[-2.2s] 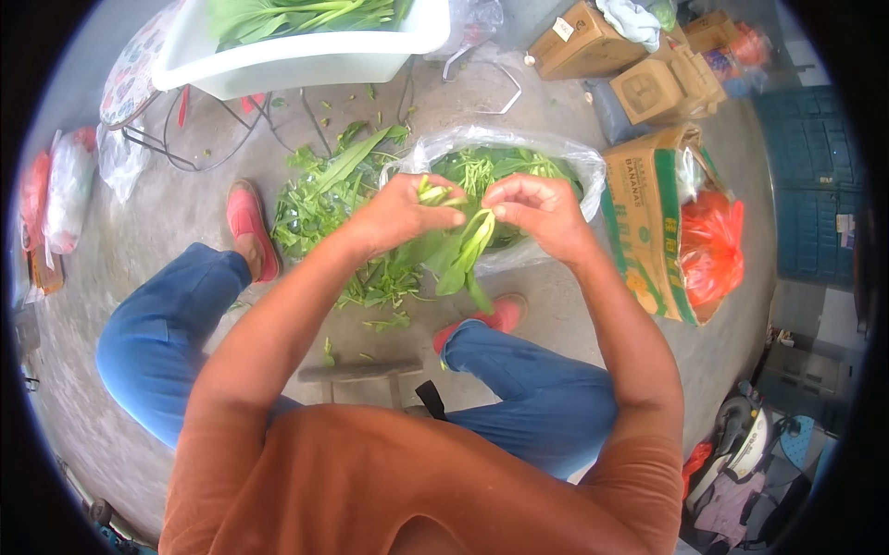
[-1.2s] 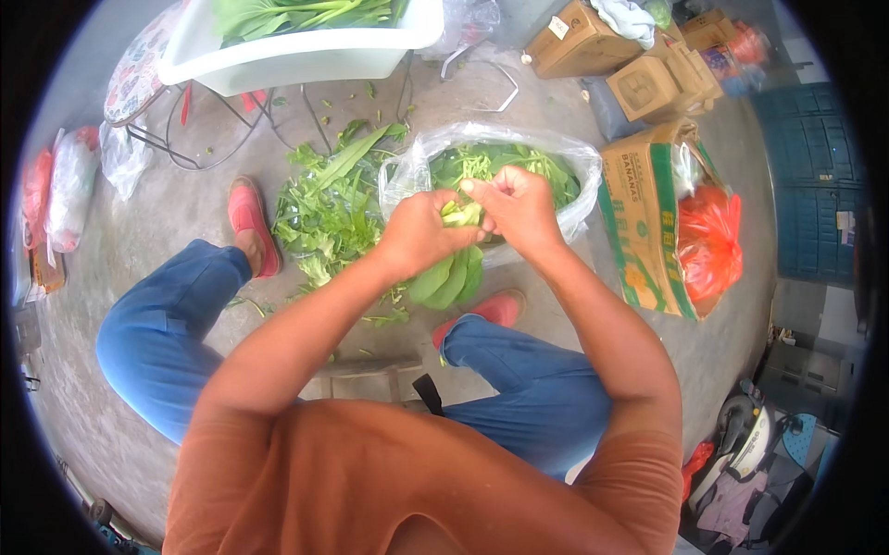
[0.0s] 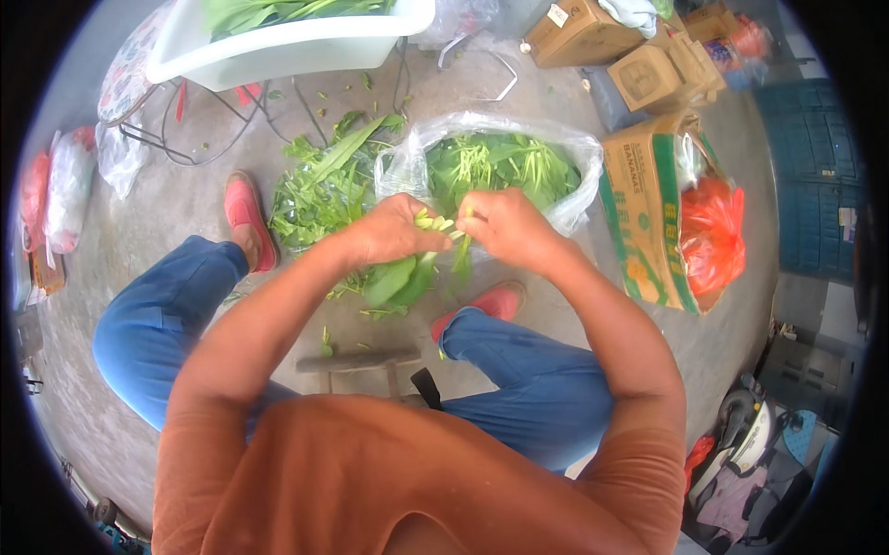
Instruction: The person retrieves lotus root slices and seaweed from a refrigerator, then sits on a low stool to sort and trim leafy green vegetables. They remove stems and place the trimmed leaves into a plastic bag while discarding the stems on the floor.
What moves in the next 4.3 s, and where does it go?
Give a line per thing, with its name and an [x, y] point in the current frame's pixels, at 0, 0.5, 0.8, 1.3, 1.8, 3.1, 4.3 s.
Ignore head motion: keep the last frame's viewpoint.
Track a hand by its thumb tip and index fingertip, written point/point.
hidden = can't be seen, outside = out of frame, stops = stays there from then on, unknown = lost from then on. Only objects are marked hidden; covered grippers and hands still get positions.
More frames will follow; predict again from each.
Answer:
thick bunch of leafy greens: [417, 255] [438, 254] [444, 253] [375, 237] hidden hidden hidden
small bunch of thin leafy stalks: hidden hidden hidden hidden hidden [463, 215] [406, 237]
left hand: [446, 243]/[437, 245] [464, 237]/[459, 229] [470, 234]/[467, 230] [420, 212]/[418, 208] outside [460, 216]/[450, 216] [429, 250]/[426, 252]
right hand: [459, 220]/[470, 221] [462, 197]/[479, 211] [463, 197]/[481, 211] [455, 223]/[461, 230] [460, 202]/[453, 198] [477, 202]/[483, 203] [445, 253]/[459, 252]

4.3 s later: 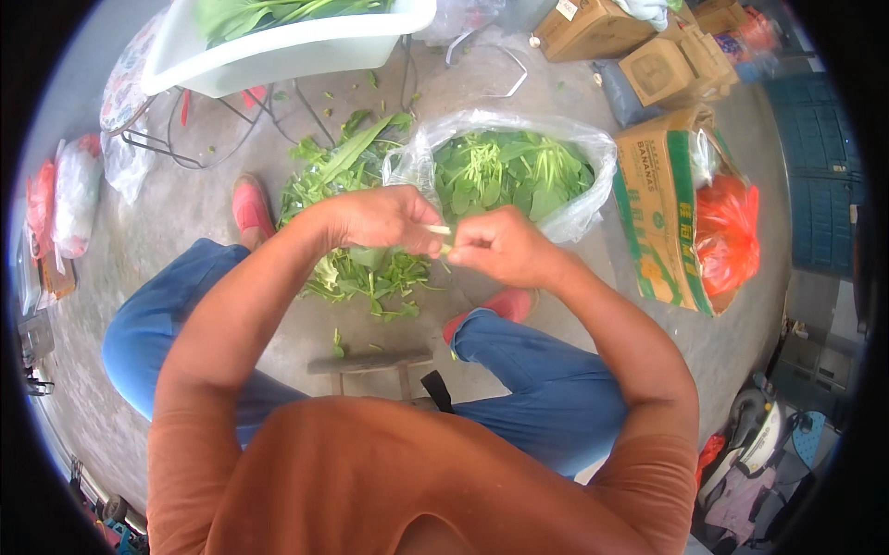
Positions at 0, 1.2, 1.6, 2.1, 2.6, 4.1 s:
small bunch of thin leafy stalks: [414, 241] [335, 195] [408, 187] [337, 198] [371, 198] [340, 200]
left hand: [438, 255]/[435, 257] [350, 181]/[353, 185] [437, 180]/[436, 184] [361, 194]/[357, 192] [394, 189]/[395, 195] [364, 196]/[369, 200]
right hand: [454, 257]/[469, 256] [477, 174]/[496, 177] [509, 163]/[510, 161] [485, 155]/[491, 158] [471, 159]/[475, 161] [448, 188]/[448, 184]

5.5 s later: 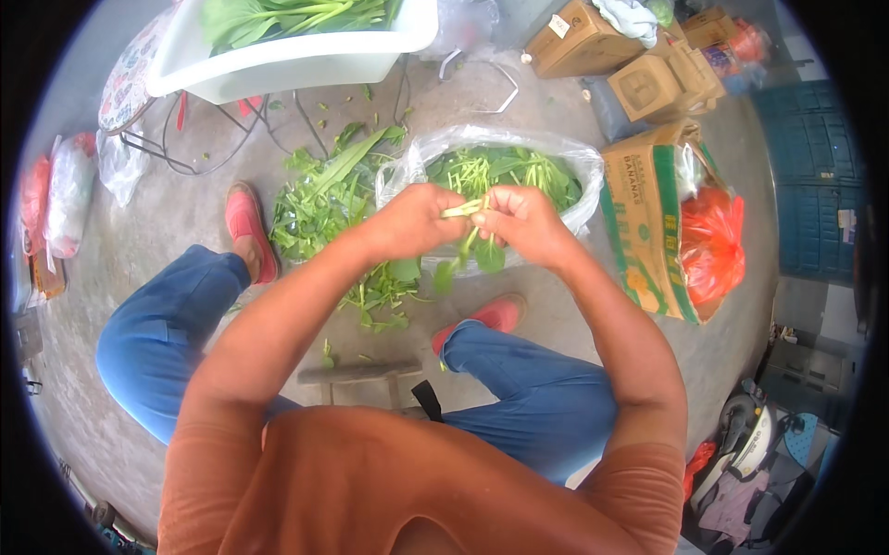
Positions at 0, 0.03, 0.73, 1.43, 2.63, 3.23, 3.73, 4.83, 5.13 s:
small bunch of thin leafy stalks: [447, 219] [441, 215] [441, 228] [340, 208] [426, 217] [437, 232] [432, 241] [346, 213] [351, 212]
left hand: [463, 221]/[457, 226] [456, 218]/[451, 223] [452, 246]/[452, 243] [364, 195]/[364, 204] [445, 233]/[447, 221] [462, 244]/[457, 244] [451, 226]/[456, 233] [379, 201]/[377, 208] [377, 202]/[380, 212]
right hand: [477, 219]/[481, 226] [476, 220]/[479, 226] [466, 234]/[468, 235] [463, 186]/[466, 179] [486, 235]/[488, 234] [474, 234]/[476, 237] [471, 217]/[484, 226] [456, 192]/[458, 188] [455, 191]/[458, 188]

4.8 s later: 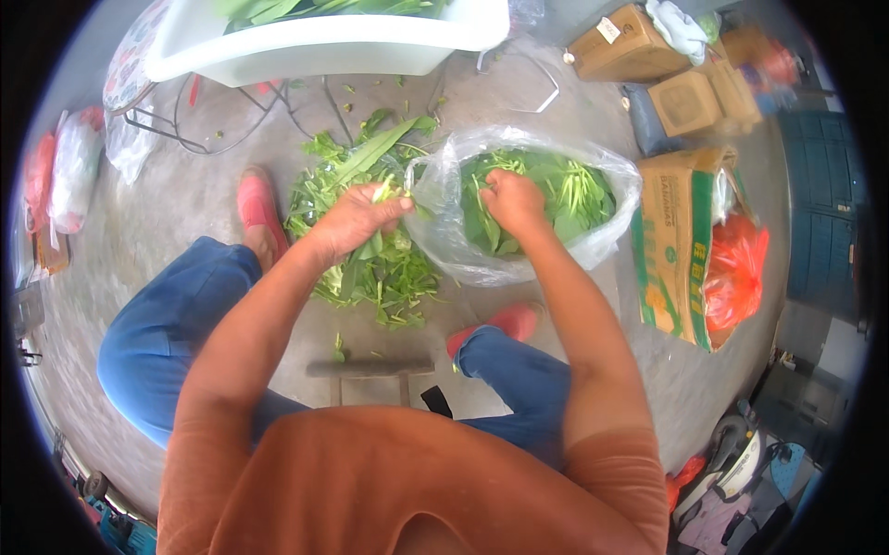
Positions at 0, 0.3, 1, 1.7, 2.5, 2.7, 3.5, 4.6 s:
small bunch of thin leafy stalks: [375, 214] [380, 213] [472, 236] [449, 244] [444, 242] [442, 242] [406, 211] [431, 222]
left hand: [412, 205]/[409, 210] [410, 205]/[411, 215] [500, 248]/[499, 245] [476, 259]/[473, 255] [479, 253]/[481, 241] [477, 247]/[477, 243] [429, 211]/[426, 203] [448, 229]/[446, 219]
right hand: [490, 195]/[492, 191] [488, 193]/[491, 190] [504, 216]/[501, 217] [487, 248]/[489, 248] [507, 227]/[508, 230] [498, 223]/[497, 226] [438, 238]/[434, 230] [592, 207]/[580, 191]

